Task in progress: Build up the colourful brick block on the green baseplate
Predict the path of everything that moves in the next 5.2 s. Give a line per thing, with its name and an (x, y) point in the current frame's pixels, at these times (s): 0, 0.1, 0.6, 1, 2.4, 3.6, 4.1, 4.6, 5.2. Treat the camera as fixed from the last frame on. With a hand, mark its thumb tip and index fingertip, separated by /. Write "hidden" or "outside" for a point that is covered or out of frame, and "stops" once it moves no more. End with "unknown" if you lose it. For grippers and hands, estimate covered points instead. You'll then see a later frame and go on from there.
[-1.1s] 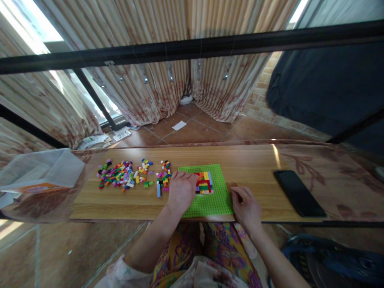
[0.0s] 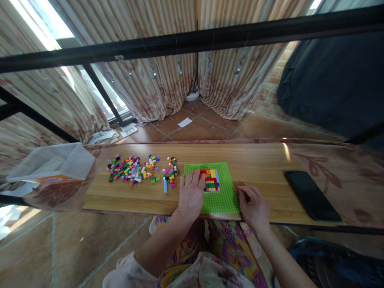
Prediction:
small lavender brick: hidden hidden hidden (155, 172) hidden hidden hidden (181, 190) (204, 217)
left hand: (198, 187)/(205, 177) (198, 187)/(206, 177) (191, 198)/(196, 178) (154, 193)/(156, 181) (166, 173)/(172, 172) (165, 178)/(170, 173) (171, 171)/(171, 172) (183, 191)/(183, 189) (207, 219)/(205, 214)
right hand: (241, 191)/(238, 189) (241, 192)/(238, 189) (240, 193)/(238, 190) (240, 194)/(238, 190) (239, 193)/(239, 190) (240, 192)/(238, 190) (240, 192)/(237, 190) (242, 189)/(240, 187) (204, 217)/(204, 215)

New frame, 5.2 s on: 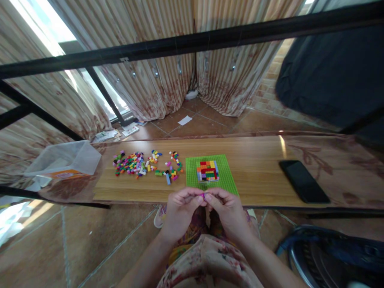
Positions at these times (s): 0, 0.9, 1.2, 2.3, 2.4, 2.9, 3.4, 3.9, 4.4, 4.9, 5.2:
small lavender brick: (204, 196) (220, 203) (220, 211) (213, 165) (210, 164) (207, 164) (208, 163) (208, 163) (208, 163) (208, 163) hidden
small lavender brick: hidden (167, 164) (167, 165) (188, 177) (187, 180) (186, 182) (185, 183) (185, 184) (186, 184) (191, 180) (200, 170)
left hand: (207, 198)/(205, 196) (162, 173)/(165, 172) (166, 169)/(169, 167) (189, 180)/(191, 178) (188, 183)/(191, 180) (187, 185)/(190, 184) (187, 186)/(190, 185) (186, 187)/(189, 185) (187, 187)/(190, 185) (192, 184)/(195, 180) (199, 176)/(205, 172)
right hand: (204, 197)/(204, 197) (223, 204)/(219, 200) (221, 209)/(219, 208) (213, 164)/(211, 166) (211, 164)/(209, 165) (209, 164)/(207, 165) (208, 164)/(209, 163) stops

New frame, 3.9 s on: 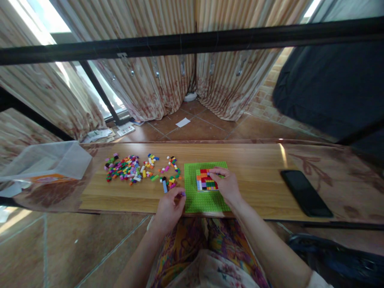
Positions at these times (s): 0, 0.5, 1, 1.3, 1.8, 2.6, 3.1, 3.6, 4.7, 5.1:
small lavender brick: (183, 194) (184, 194) (191, 190) (201, 180) (209, 172) (211, 172) (211, 172) (210, 172) (207, 172) (208, 176)
left hand: (184, 197)/(188, 195) (185, 197)/(188, 195) (191, 194)/(195, 190) (199, 186)/(205, 181) (206, 173)/(213, 174) (209, 175)/(215, 175) (210, 174)/(214, 175) (207, 174)/(212, 173) (200, 177)/(207, 170) (200, 177)/(207, 170)
right hand: (209, 171)/(209, 172) (210, 172)/(208, 172) (208, 171)/(208, 171) (211, 170)/(210, 170) (225, 181)/(223, 180) (225, 182)/(224, 181) (224, 183)/(222, 181) (213, 174)/(209, 173) (211, 174)/(207, 176) (213, 172)/(212, 172)

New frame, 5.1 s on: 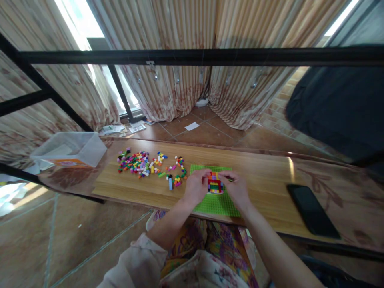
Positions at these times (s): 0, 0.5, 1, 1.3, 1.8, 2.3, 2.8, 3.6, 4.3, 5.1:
long light blue brick: (170, 184) (170, 184) (170, 184) (169, 184) (168, 183) (199, 193) (215, 182) stops
left hand: (205, 179)/(213, 173) (211, 185)/(217, 179) (211, 188)/(217, 179) (181, 189)/(178, 177) (163, 187)/(164, 186) (192, 196)/(195, 195) (210, 184)/(212, 185) (211, 182)/(211, 184) (211, 182)/(211, 186) (167, 185)/(169, 181)
right hand: (219, 175)/(217, 175) (216, 175)/(219, 173) (217, 176)/(217, 173) (233, 190)/(232, 187) (238, 196)/(236, 194) (231, 198)/(226, 194) (223, 184)/(219, 183) (222, 181)/(220, 181) (220, 178)/(220, 178) (240, 190)/(238, 190)

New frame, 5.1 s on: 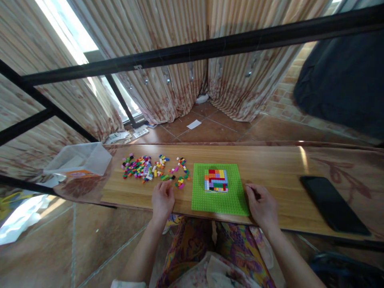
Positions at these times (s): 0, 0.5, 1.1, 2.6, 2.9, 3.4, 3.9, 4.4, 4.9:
small orange brick: (180, 186) (179, 185) (178, 184) (203, 178) (174, 181) (178, 182) hidden hidden hidden
small dark green brick: (188, 172) (188, 172) (188, 172) (188, 172) (188, 172) (188, 172) (187, 172) (194, 177) (209, 178)
left hand: (170, 188)/(172, 183) (176, 188)/(178, 184) (180, 185)/(181, 184) (201, 182)/(206, 177) (174, 185)/(175, 181) (177, 186)/(179, 181) (184, 179)/(187, 176) (195, 177)/(198, 176) (209, 180)/(212, 180)

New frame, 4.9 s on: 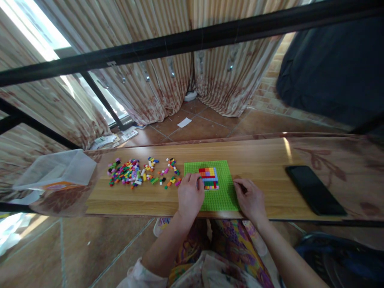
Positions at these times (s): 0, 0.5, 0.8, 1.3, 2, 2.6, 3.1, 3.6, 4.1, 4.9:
left hand: (199, 180)/(202, 179) (200, 181)/(203, 178) (202, 180)/(204, 179) (201, 184)/(201, 176) (199, 187)/(201, 180) (178, 197)/(180, 185) (167, 189)/(169, 183) (159, 187)/(161, 182) (136, 195)/(138, 190) (140, 184)/(141, 181)

